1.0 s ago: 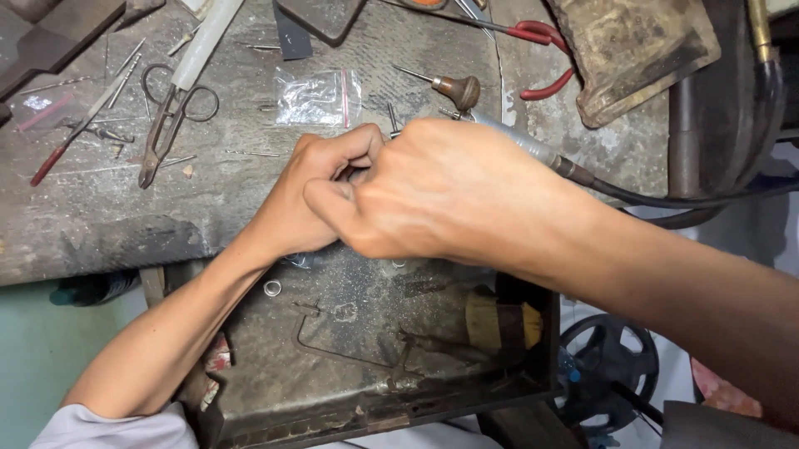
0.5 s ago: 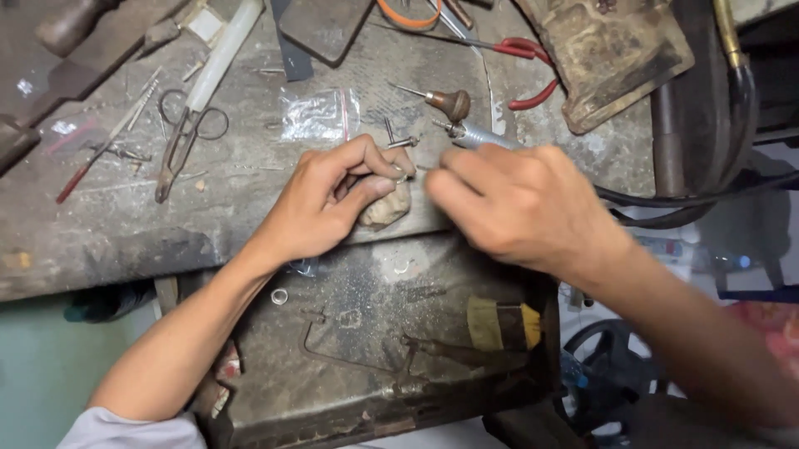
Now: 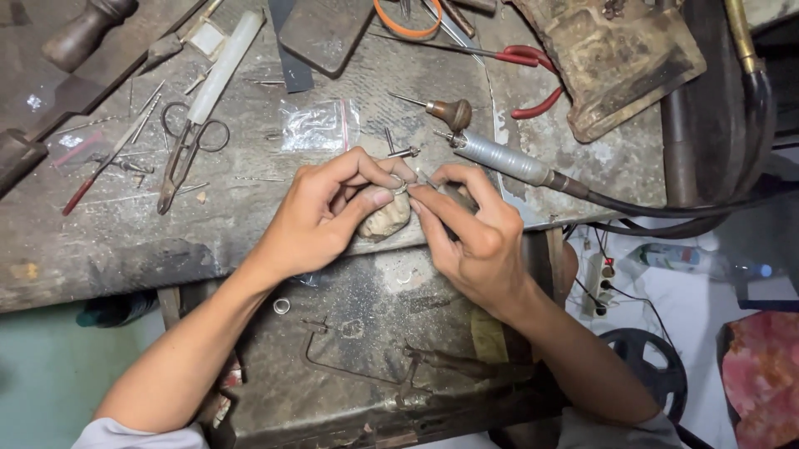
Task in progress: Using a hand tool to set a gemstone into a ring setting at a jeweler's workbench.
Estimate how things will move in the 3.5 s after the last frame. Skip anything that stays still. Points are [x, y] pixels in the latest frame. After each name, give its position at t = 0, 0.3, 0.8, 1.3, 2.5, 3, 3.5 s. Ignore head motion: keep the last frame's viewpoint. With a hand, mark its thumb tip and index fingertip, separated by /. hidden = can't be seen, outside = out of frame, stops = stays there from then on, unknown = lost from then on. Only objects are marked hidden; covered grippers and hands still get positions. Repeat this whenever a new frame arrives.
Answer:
small silver ring: [397, 183] [396, 182] [396, 182] [393, 181] [382, 182] [380, 180] [376, 175]
stone-setting hand tool with dark rounded handle: [447, 193] [440, 188] [437, 194] [434, 194] [467, 177] stops
left hand: [389, 194]/[392, 192] [389, 195]/[384, 183] [388, 194]/[378, 186] [389, 196]/[377, 186] [389, 198]/[372, 171] stops
right hand: [419, 199]/[414, 184] [412, 194]/[407, 176] [412, 194]/[406, 178] [410, 195]/[403, 181] [461, 178]/[448, 158] [455, 180]/[457, 161] [448, 185]/[452, 163]

